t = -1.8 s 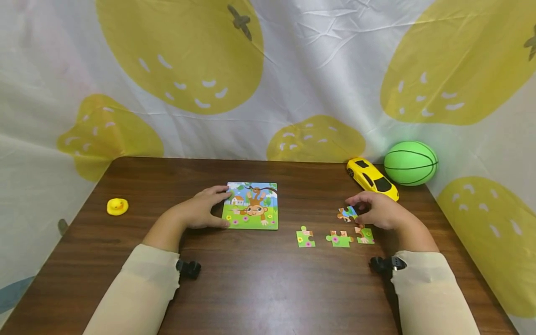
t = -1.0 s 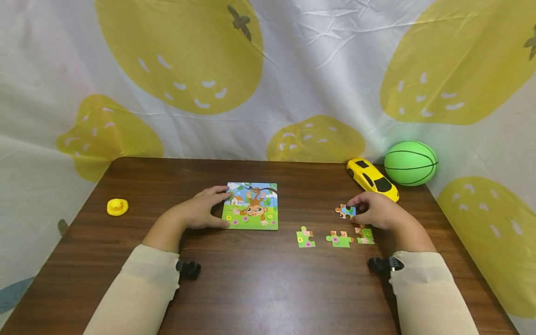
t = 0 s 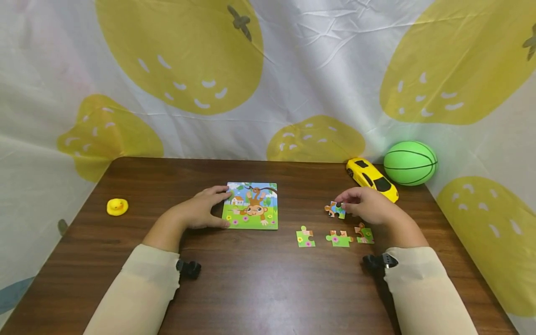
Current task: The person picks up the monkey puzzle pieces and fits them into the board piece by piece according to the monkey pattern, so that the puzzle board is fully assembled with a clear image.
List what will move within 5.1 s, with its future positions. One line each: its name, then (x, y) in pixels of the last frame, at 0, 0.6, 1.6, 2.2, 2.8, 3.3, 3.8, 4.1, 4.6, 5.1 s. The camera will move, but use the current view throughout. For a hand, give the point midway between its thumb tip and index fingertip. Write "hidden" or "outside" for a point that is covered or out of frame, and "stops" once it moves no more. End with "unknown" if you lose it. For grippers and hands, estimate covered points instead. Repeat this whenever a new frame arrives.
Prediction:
blue sky puzzle piece: (336, 210) (290, 200) (267, 200) stops
right hand: (338, 203) (295, 193) (269, 195) (268, 198) (268, 199) (268, 200) (279, 201) (298, 212) (309, 234) (308, 237)

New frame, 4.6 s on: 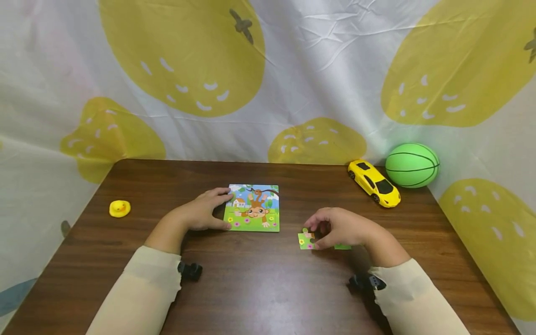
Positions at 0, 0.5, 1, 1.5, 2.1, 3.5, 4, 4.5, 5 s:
green corner puzzle piece with yellow and pink flowers: (307, 240) (307, 240) (307, 241) (285, 225) (244, 208) (235, 220) stops
right hand: (311, 236) (309, 239) (311, 240) (290, 223) (252, 206) (242, 217) stops

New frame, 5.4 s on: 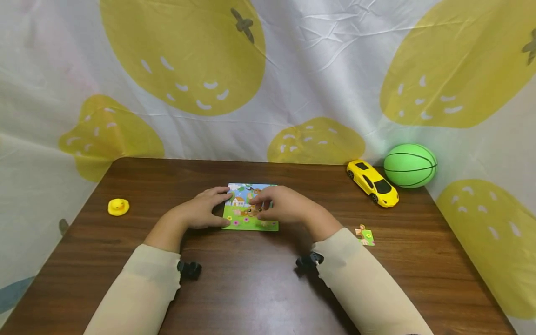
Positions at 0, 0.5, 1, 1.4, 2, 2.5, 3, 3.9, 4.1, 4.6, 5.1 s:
green edge puzzle piece with pink flower: (343, 240) (343, 240) (343, 240) (339, 241) (339, 242) (338, 243) (318, 227) (256, 215) (251, 215) (250, 219) (249, 220)
right hand: (258, 208) (311, 214) (334, 230) (336, 237) (336, 239) (336, 240) (318, 225) (259, 213) (257, 215) (255, 217) (253, 217)

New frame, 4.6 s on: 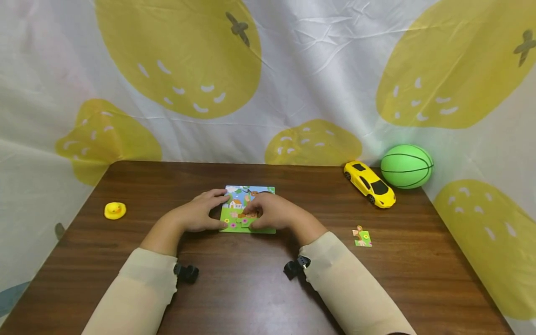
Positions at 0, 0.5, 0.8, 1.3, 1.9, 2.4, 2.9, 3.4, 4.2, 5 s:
green corner puzzle piece with monkey paw: (362, 238) (362, 238) (362, 238) (362, 238) (362, 238) (362, 238) (362, 238) (363, 239) (349, 225) (283, 217)
right hand: (252, 219) (250, 219) (250, 218) (254, 215) (316, 212) (355, 220) (359, 227) (358, 232) (348, 223) (287, 214)

